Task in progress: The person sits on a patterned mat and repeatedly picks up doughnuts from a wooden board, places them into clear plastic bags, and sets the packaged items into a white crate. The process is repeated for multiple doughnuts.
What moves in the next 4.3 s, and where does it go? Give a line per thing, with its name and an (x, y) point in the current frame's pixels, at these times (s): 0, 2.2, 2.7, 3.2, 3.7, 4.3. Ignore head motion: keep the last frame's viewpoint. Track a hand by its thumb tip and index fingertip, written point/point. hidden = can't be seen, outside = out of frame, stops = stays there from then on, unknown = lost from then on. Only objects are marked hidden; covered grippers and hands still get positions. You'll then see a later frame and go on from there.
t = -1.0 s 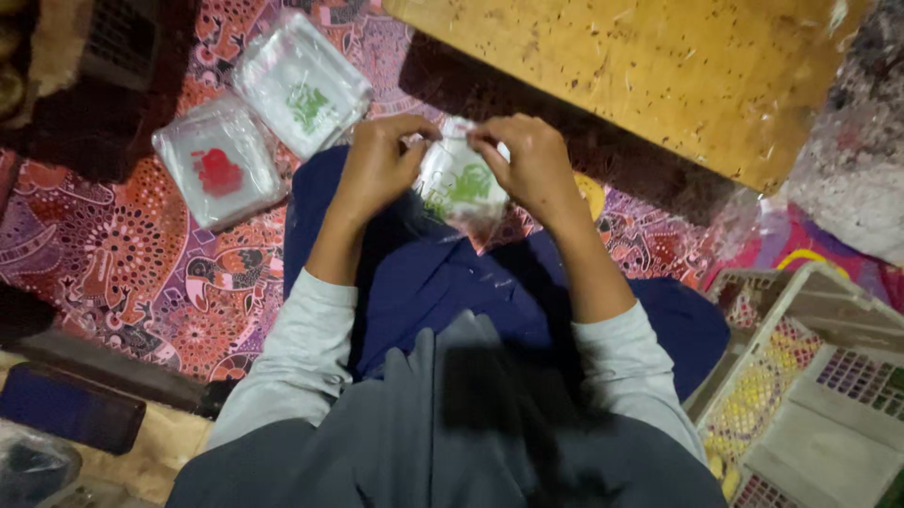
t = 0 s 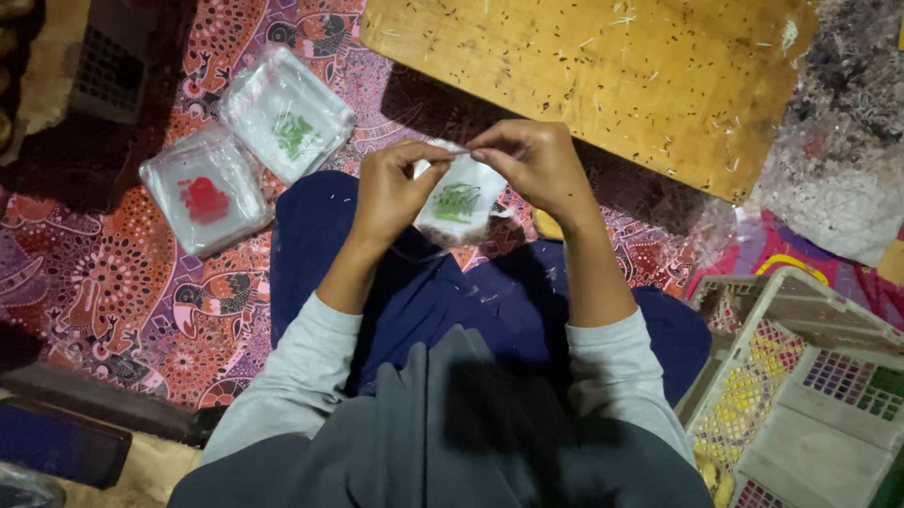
doughnut with chocolate sprinkles and cheese: hidden outside (495, 48) (487, 64) (489, 139) (474, 142)
clear plastic bag with green logo: (456, 195) (436, 3) (455, 20) (445, 13) (441, 104) (465, 132)
left hand: (443, 166)/(448, 154) outside (406, 9)/outside (451, 62)/(489, 43) (343, 78)/(382, 58) (396, 111)/(434, 85)
right hand: (479, 153)/(473, 140) outside (485, 99)/(540, 16) (479, 116)/(529, 40) (490, 181)/(511, 117) (472, 178)/(503, 132)

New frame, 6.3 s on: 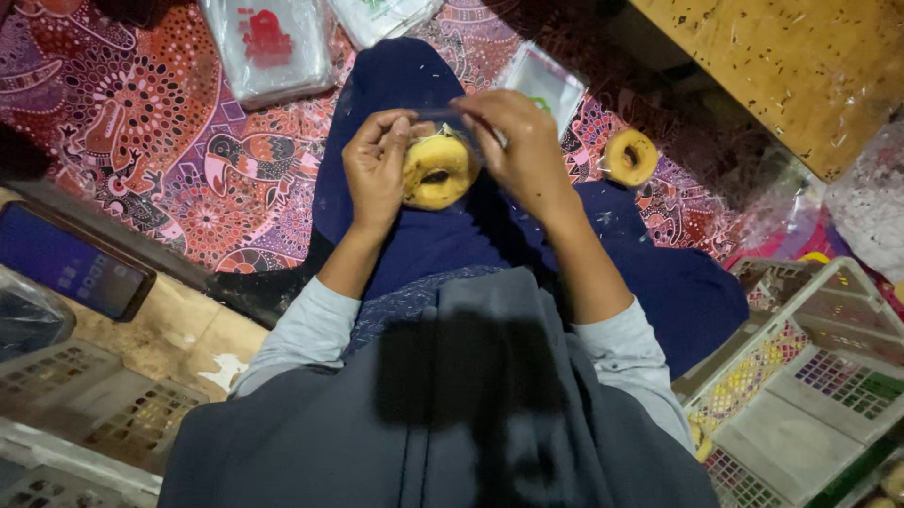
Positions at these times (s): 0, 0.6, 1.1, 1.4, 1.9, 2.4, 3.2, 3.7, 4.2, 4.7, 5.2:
doughnut with chocolate sprinkles and cheese: (436, 172) (430, 180) (457, 163) (460, 114) (456, 179) (478, 145) (453, 129) (547, 124) (641, 164) stops
clear plastic bag with green logo: (436, 161) (429, 171) (456, 150) (459, 106) (458, 175) (479, 140) (452, 131) (546, 127) (638, 166) (646, 164) (646, 164)
clear plastic bag with green logo: (540, 87) (540, 87) (540, 87) (540, 87) (540, 87) (540, 87) (540, 87) (540, 87) (540, 87) (549, 123) (590, 98)
left hand: (402, 124)/(413, 122) (402, 121)/(411, 121) (420, 133)/(428, 124) (456, 145)/(457, 129) (418, 134)/(425, 134) (429, 107)/(435, 99) (419, 139)/(411, 157) (500, 131)/(492, 146) (580, 127)/(578, 113) (544, 116)/(552, 107) (566, 55)/(574, 34)
right hand: (464, 135)/(452, 118) (445, 139)/(432, 121) (503, 90)/(492, 51) (468, 172)/(481, 119) (492, 129)/(465, 131) (520, 96)/(490, 110) (514, 152)/(521, 134) (635, 152)/(631, 144) (667, 159)/(650, 158) (616, 117)/(653, 104) (607, 101)/(630, 70)

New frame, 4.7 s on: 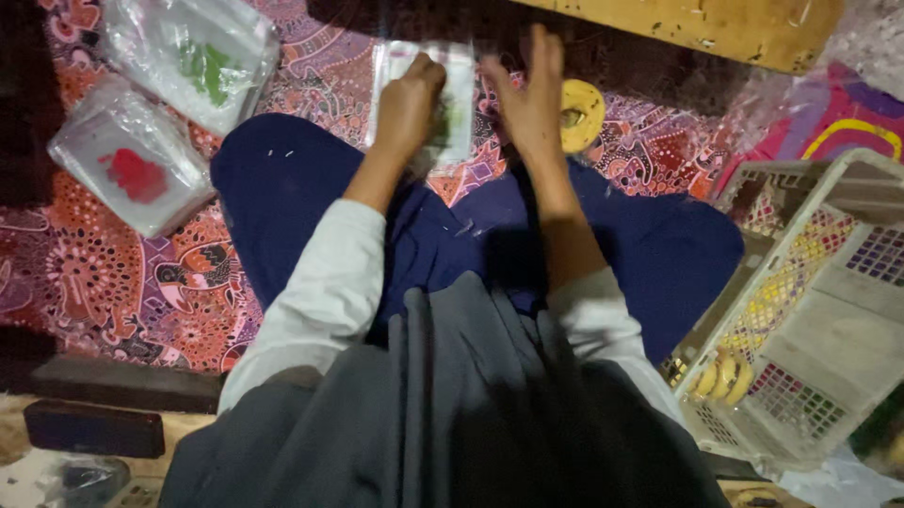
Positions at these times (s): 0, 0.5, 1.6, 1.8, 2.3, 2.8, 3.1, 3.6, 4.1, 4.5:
doughnut with chocolate sprinkles and cheese: hidden hidden outside outside outside outside (334, 127) (309, 262) (329, 261) (338, 249)
clear plastic bag with green logo: (435, 107) (424, 101) outside outside outside outside (289, 159) (263, 298) (283, 298) (296, 290)
left hand: (431, 97)/(435, 85) (393, 50)/(385, 26) outside outside outside (460, 93)/(448, 42) (312, 160)/(308, 150) (261, 219)/(261, 210) (275, 228)/(282, 217) (303, 216)/(303, 206)
right hand: (503, 68)/(539, 34) (446, 94)/(448, 54) outside outside outside outside (368, 149)/(355, 96) (290, 242)/(262, 229) (351, 152)/(328, 119) (308, 204)/(264, 182)

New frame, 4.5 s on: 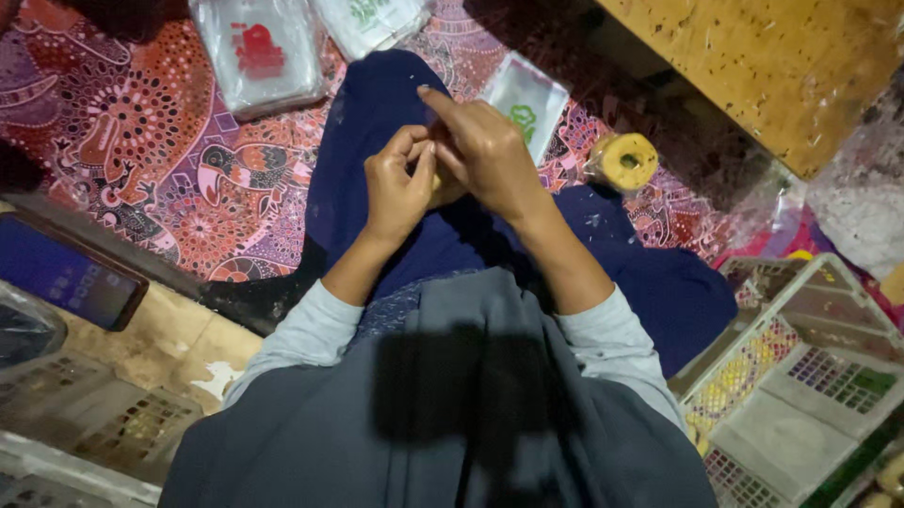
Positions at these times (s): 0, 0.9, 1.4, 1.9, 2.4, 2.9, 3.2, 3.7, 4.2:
doughnut with chocolate sprinkles and cheese: (445, 183) (435, 180) (438, 147) (436, 142) (509, 160) (575, 185) (656, 177) (640, 177) (810, 438)
clear plastic bag with green logo: (627, 161) (627, 161) (627, 161) (627, 161) (627, 161) (627, 161) (649, 178) (632, 178) (804, 437)
clear plastic bag with green logo: (444, 179) (435, 171) (438, 147) (438, 144) (509, 161) (574, 187) (656, 177) (640, 177) (810, 438)
left hand: (429, 144)/(431, 137) (399, 134)/(415, 134) (400, 139)/(398, 159) (404, 158)/(398, 172) (498, 182)/(484, 145) (559, 157)/(568, 146) (629, 133)/(621, 122) (642, 158)/(642, 147) (700, 278)/(713, 259)
right hand: (442, 135)/(432, 95) (484, 138)/(456, 133) (481, 130)/(487, 156) (501, 187)/(510, 179) (534, 155)/(530, 174) (609, 177)/(604, 167) (683, 171)/(680, 180) (694, 176)/(670, 171) (818, 455)/(841, 440)

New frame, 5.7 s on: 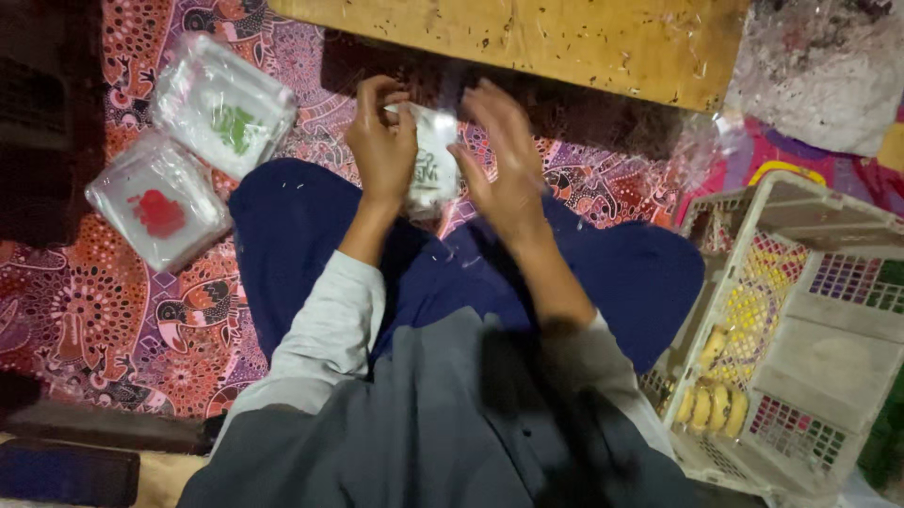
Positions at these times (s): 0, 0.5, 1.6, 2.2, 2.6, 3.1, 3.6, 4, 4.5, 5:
doughnut with chocolate sprinkles and cheese: hidden hidden outside (416, 40) (346, 151) (258, 342) (249, 355) (266, 343) (237, 340) (243, 326)
clear plastic bag with green logo: (428, 158) (455, 49) outside (427, 42) (380, 123) (300, 285) (289, 297) (307, 305) (276, 300) (265, 289)
left hand: (407, 105)/(401, 86) (437, 44)/(427, 9) (324, 1)/outside (488, 142)/(420, 97) (440, 206)/(424, 165) (286, 243)/(303, 232) (289, 248)/(303, 239) (309, 248)/(311, 237) (297, 248)/(296, 231) (286, 242)/(288, 225)
right hand: (459, 149)/(459, 114) (447, 108)/(446, 68) (457, 72)/outside (443, 96)/(487, 15) (417, 148)/(422, 95) (338, 218)/(336, 228) (326, 259)/(320, 251) (329, 230)/(294, 204) (329, 248)/(300, 224) (413, 199)/(406, 165)

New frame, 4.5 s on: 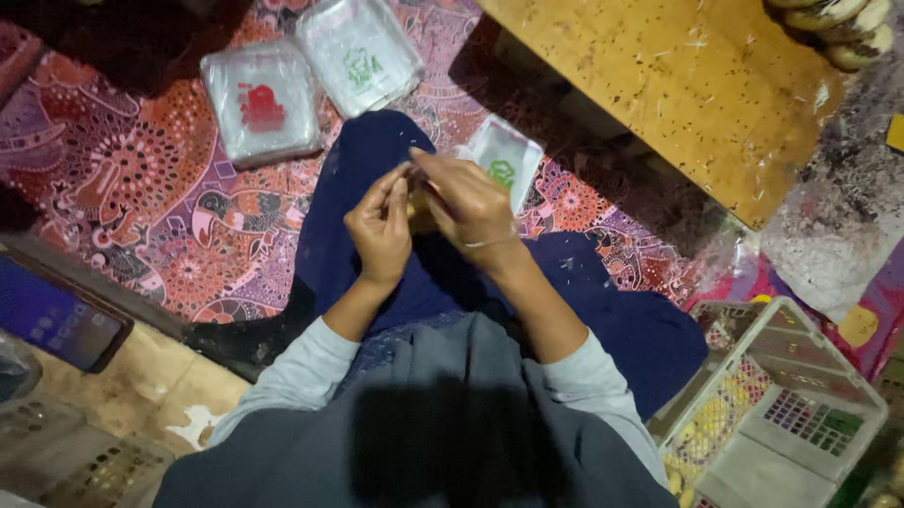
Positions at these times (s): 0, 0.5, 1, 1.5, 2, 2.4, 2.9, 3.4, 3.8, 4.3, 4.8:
doughnut with chocolate sprinkles and cheese: (421, 209) (419, 202) (424, 224) (435, 179) (568, 187) (581, 175) stops
doughnut with chocolate sprinkles and cheese: outside outside outside outside outside outside outside outside outside outside (693, 54)
clear plastic bag with green logo: (421, 202) (420, 189) (425, 212) (435, 180) (568, 187) (581, 175) stops
clear plastic bag with green logo: (503, 164) (503, 164) (503, 164) (503, 164) (503, 164) (514, 161) (535, 132) (577, 129) (590, 98) (509, 6) (506, 3)
left hand: (400, 180)/(405, 166) (398, 170)/(404, 157) (366, 174)/(392, 179) (380, 185)/(378, 199) (504, 139)/(514, 114) (495, 144)/(504, 133) (530, 128)/(528, 103) (554, 110)/(559, 98) (553, 85)/(552, 57) (443, 9)/(473, 6) (442, 11)/(473, 2)
right hand: (433, 192)/(428, 158) (500, 189)/(506, 158) (441, 197)/(429, 187) (448, 189)/(457, 204) (573, 183)/(578, 179) (550, 146)/(569, 137) (540, 130)/(544, 124) (574, 133)/(581, 105) (531, 153)/(534, 125) (769, 15)/outside (664, 78)/(716, 39)

